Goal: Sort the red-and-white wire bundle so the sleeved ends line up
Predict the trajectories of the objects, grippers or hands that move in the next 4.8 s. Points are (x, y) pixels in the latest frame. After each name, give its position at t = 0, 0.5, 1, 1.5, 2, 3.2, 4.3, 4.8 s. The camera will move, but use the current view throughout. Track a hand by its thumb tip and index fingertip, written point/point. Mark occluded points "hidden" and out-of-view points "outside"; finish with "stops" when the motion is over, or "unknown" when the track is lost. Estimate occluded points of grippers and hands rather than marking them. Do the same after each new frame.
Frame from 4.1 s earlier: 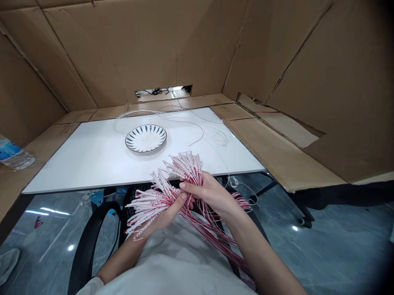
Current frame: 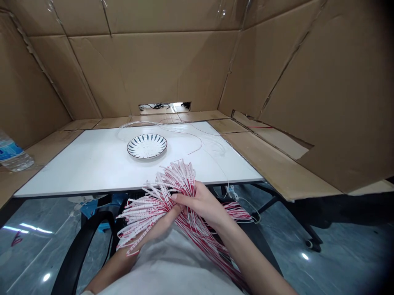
red-and-white wire bundle: hidden hidden (161, 224) (161, 229) (163, 220) (165, 209) (167, 222) (164, 217)
red-and-white wire bundle: (188, 190) (190, 188) (201, 184) (207, 184) (213, 183) (195, 184) stops
right hand: (172, 193)/(172, 189) (175, 182)/(177, 194) (189, 170)/(189, 176) (196, 167)/(196, 174) (207, 162)/(211, 171) (182, 176)/(183, 190) (178, 184)/(177, 180) (180, 186)/(177, 177)

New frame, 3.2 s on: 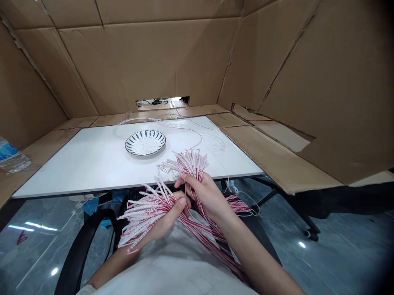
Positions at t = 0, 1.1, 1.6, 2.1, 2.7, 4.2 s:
red-and-white wire bundle: (165, 206) (167, 218) (164, 214) (161, 210) (159, 209) (156, 200)
red-and-white wire bundle: (195, 180) (194, 183) (196, 182) (200, 178) (198, 178) (184, 184)
left hand: (185, 196)/(189, 211) (193, 209)/(180, 220) unknown
right hand: (181, 173)/(182, 187) (177, 181)/(176, 177) (179, 183)/(176, 173) (185, 171)/(188, 176) (184, 169)/(196, 180) (167, 186)/(177, 199)

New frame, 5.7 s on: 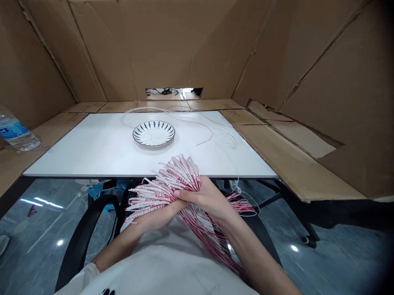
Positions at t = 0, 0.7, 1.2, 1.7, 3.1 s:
left hand: (192, 193)/(194, 175) (189, 194)/(197, 184) (189, 197)/(196, 180) unknown
right hand: (174, 192)/(171, 177) (177, 184)/(174, 177) (173, 191)/(169, 177) (177, 181)/(173, 177) (179, 179)/(181, 186)

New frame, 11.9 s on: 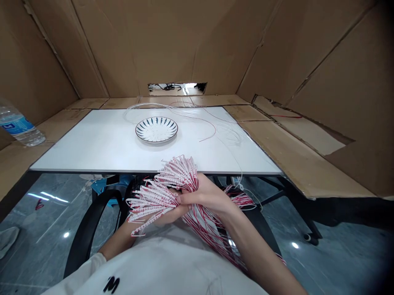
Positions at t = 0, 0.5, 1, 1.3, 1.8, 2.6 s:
red-and-white wire bundle: hidden hidden (166, 203) (168, 201) (162, 199) (165, 187)
red-and-white wire bundle: (190, 184) (191, 183) (202, 176) (211, 171) (223, 168) (204, 174)
right hand: (177, 199)/(176, 190) (176, 186)/(173, 181) (190, 164)/(197, 177) (203, 155)/(208, 171) (219, 150)/(224, 163) (189, 167)/(196, 174)

